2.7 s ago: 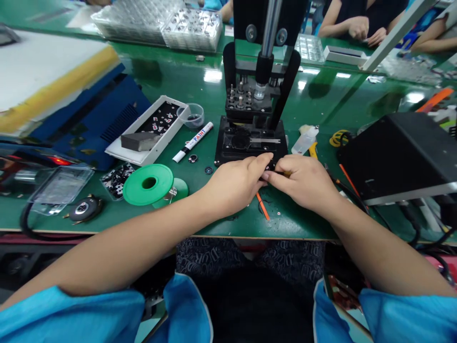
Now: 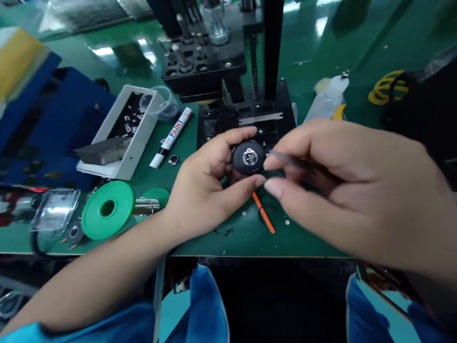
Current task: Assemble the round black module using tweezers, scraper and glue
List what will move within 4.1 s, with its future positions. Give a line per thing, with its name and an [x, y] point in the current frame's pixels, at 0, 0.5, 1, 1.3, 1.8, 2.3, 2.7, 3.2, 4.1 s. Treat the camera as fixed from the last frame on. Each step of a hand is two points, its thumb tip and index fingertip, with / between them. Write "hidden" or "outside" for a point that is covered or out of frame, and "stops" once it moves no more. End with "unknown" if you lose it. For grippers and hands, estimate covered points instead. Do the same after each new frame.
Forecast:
round black module: [249, 158] [253, 164] [253, 169] [254, 170] [255, 168] [259, 174] [255, 165] [235, 140] [247, 154]
yellow-handled scraper knife: [300, 165] [275, 168] [274, 175] [274, 176] [272, 174] [275, 165] [289, 154] [279, 195] [281, 196]
left hand: [260, 177]/[258, 134] [264, 188]/[261, 150] [272, 195]/[269, 161] [271, 196]/[272, 161] [273, 195]/[275, 163] [274, 200]/[276, 171] [271, 190]/[269, 153] [255, 156]/[239, 123] [267, 179]/[257, 138]
right hand: [277, 176]/[271, 182] [266, 168]/[265, 175] [267, 174]/[266, 176] [266, 175]/[263, 175] [265, 173]/[264, 172] [277, 165]/[269, 166] [279, 157]/[276, 164] [282, 179]/[282, 181] [299, 161]/[307, 155]

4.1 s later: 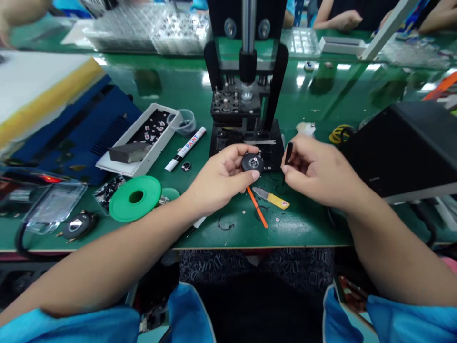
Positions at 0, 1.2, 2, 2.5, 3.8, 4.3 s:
thin black tweezers: [288, 153] [316, 163] [305, 177] [303, 188] [298, 190] [310, 162]
left hand: [266, 179]/[259, 154] [274, 182]/[260, 158] [271, 182]/[262, 157] [278, 185]/[261, 160] [273, 184]/[259, 162] [267, 184]/[262, 165]
right hand: [286, 171]/[291, 167] [276, 167]/[276, 169] [267, 176]/[266, 178] [265, 179]/[264, 183] [266, 178]/[260, 186] [278, 159]/[274, 166]

